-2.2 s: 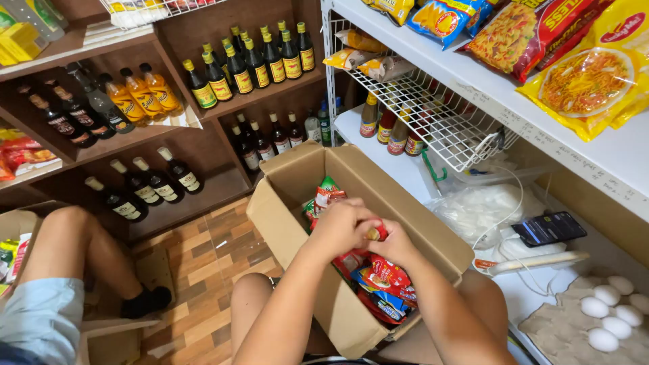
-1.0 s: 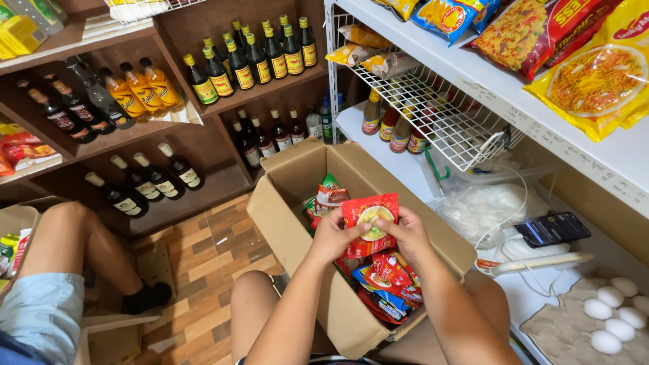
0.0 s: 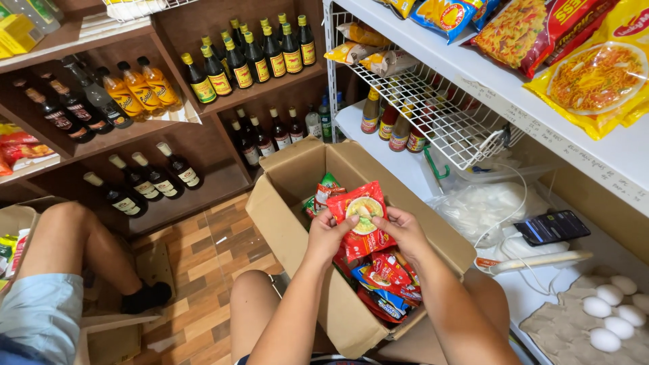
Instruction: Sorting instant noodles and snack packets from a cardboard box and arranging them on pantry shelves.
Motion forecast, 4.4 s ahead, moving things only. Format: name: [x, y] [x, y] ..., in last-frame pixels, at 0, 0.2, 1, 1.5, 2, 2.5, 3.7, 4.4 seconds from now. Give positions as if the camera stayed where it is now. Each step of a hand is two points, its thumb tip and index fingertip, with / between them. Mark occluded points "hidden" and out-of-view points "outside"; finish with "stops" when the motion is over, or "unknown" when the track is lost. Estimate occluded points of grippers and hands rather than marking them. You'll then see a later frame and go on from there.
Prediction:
red chicken instant noodle packet: [362, 220] [348, 207] [394, 201] [485, 202] [609, 166] outside outside outside
left hand: [356, 216]/[354, 208] [341, 206]/[338, 200] [367, 217]/[369, 210] [455, 225]/[454, 186] [572, 188]/[575, 168] outside outside outside
right hand: [376, 219]/[370, 211] [381, 212]/[377, 208] [431, 184]/[429, 180] [518, 178]/[511, 174] [642, 182]/[630, 159] outside outside outside

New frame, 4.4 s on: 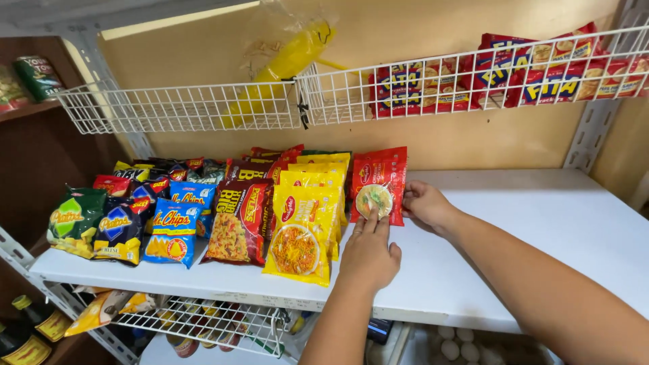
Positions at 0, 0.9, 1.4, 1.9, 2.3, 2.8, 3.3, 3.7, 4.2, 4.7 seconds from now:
red chicken instant noodle packet: [377, 187] [380, 189] [379, 191] [379, 191] [379, 188] [383, 187] [381, 196] [386, 207] hidden hidden
left hand: [394, 245]/[382, 215] [395, 248]/[383, 222] [397, 248]/[382, 219] [396, 246]/[379, 218] [397, 245]/[384, 218] [398, 246]/[386, 221] [399, 265]/[406, 249] [304, 361]/[317, 339] outside outside
right hand: [402, 201]/[393, 194] [421, 166]/[413, 168] [415, 170]/[394, 177] [395, 189]/[397, 192] [401, 185]/[397, 184] [406, 180]/[409, 177] [397, 178]/[400, 162] [314, 266]/[308, 249] outside outside

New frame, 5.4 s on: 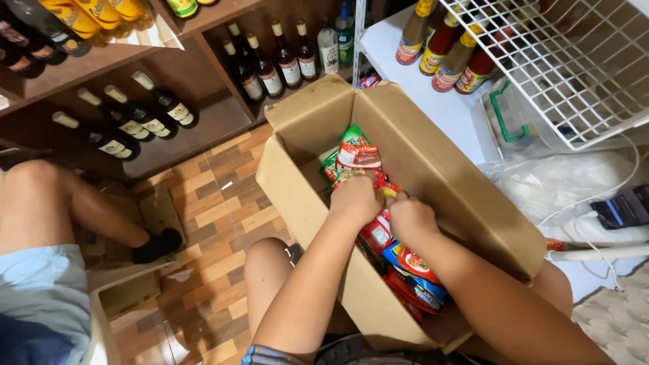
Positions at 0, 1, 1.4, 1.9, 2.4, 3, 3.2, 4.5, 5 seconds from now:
red chicken instant noodle packet: [381, 195] [420, 199] [417, 202] [406, 176] [411, 179] [414, 185] [422, 202] [419, 208] [421, 199]
left hand: [379, 196]/[370, 187] [420, 189]/[419, 182] [403, 177]/[412, 180] [374, 169]/[378, 159] [407, 189]/[399, 171] [406, 192]/[398, 170] [418, 207]/[412, 182] [427, 208]/[423, 200] [403, 184]/[403, 188]
right hand: [392, 207]/[393, 202] [451, 186]/[446, 173] [454, 183]/[450, 183] [441, 194]/[437, 180] [450, 189]/[453, 177] [459, 189]/[462, 185] [462, 187]/[459, 183] [416, 213]/[418, 203] [453, 188]/[449, 191]

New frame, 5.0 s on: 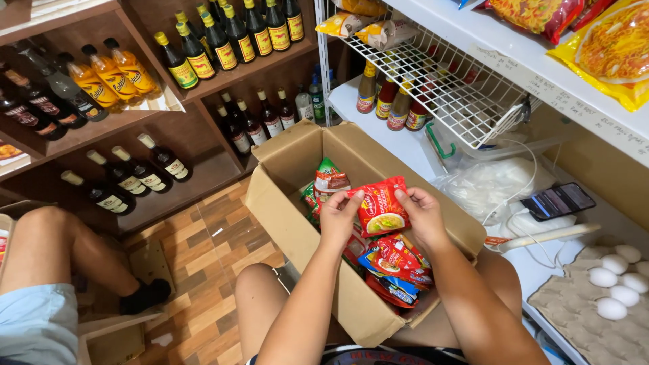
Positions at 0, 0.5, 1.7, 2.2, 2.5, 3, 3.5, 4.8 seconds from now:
red chicken instant noodle packet: [381, 208] [373, 210] [640, 112] outside outside outside outside outside
left hand: [360, 193]/[361, 197] [346, 189]/[352, 194] [635, 126]/[626, 87] outside outside outside outside outside
right hand: [400, 192]/[398, 196] [377, 218]/[377, 199] outside outside outside outside outside outside

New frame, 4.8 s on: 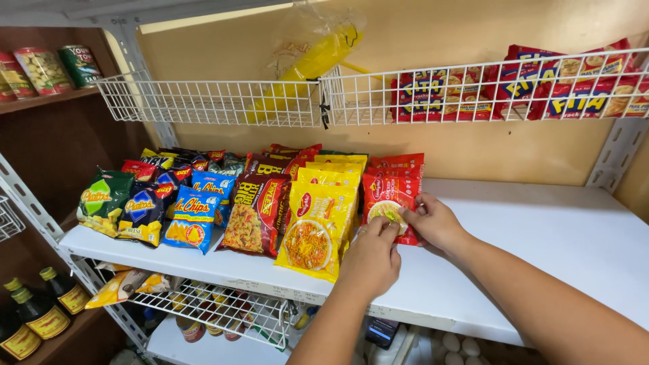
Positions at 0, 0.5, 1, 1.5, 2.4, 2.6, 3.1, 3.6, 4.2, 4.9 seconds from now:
left hand: [394, 251]/[396, 225] [393, 249]/[391, 229] [394, 248]/[398, 231] [338, 316]/[348, 296] outside outside outside outside outside outside
right hand: [400, 209]/[406, 210] [405, 202]/[405, 208] [413, 190]/[417, 196] [395, 209]/[399, 193] outside outside outside outside outside outside

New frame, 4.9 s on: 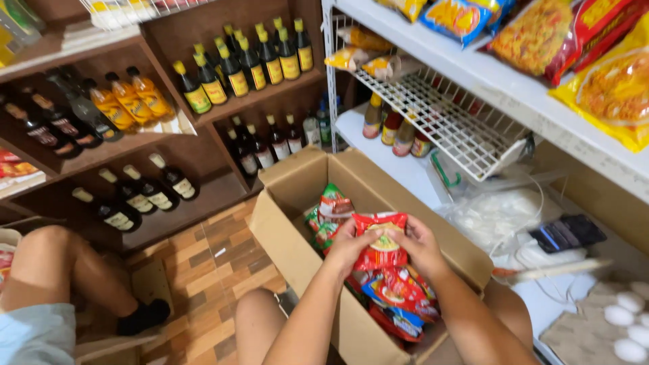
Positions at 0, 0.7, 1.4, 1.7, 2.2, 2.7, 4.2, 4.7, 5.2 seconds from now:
red chicken instant noodle packet: [380, 241] [376, 239] [376, 237] [378, 238] [375, 235] [371, 232] [376, 250] [376, 238] [377, 235]
left hand: [379, 231]/[376, 219] [378, 229]/[375, 219] [365, 217]/[371, 217] [370, 221]/[375, 219] [354, 214]/[359, 210] [357, 216]/[350, 204] [380, 236]/[375, 233] [368, 221]/[367, 220] [343, 208]/[358, 204]
right hand: [393, 231]/[390, 219] [400, 219]/[397, 214] [404, 217]/[404, 202] [393, 223]/[392, 219] [392, 226]/[391, 211] [377, 247]/[379, 228] [383, 234]/[385, 228] [399, 218]/[395, 217] [382, 237]/[378, 226]

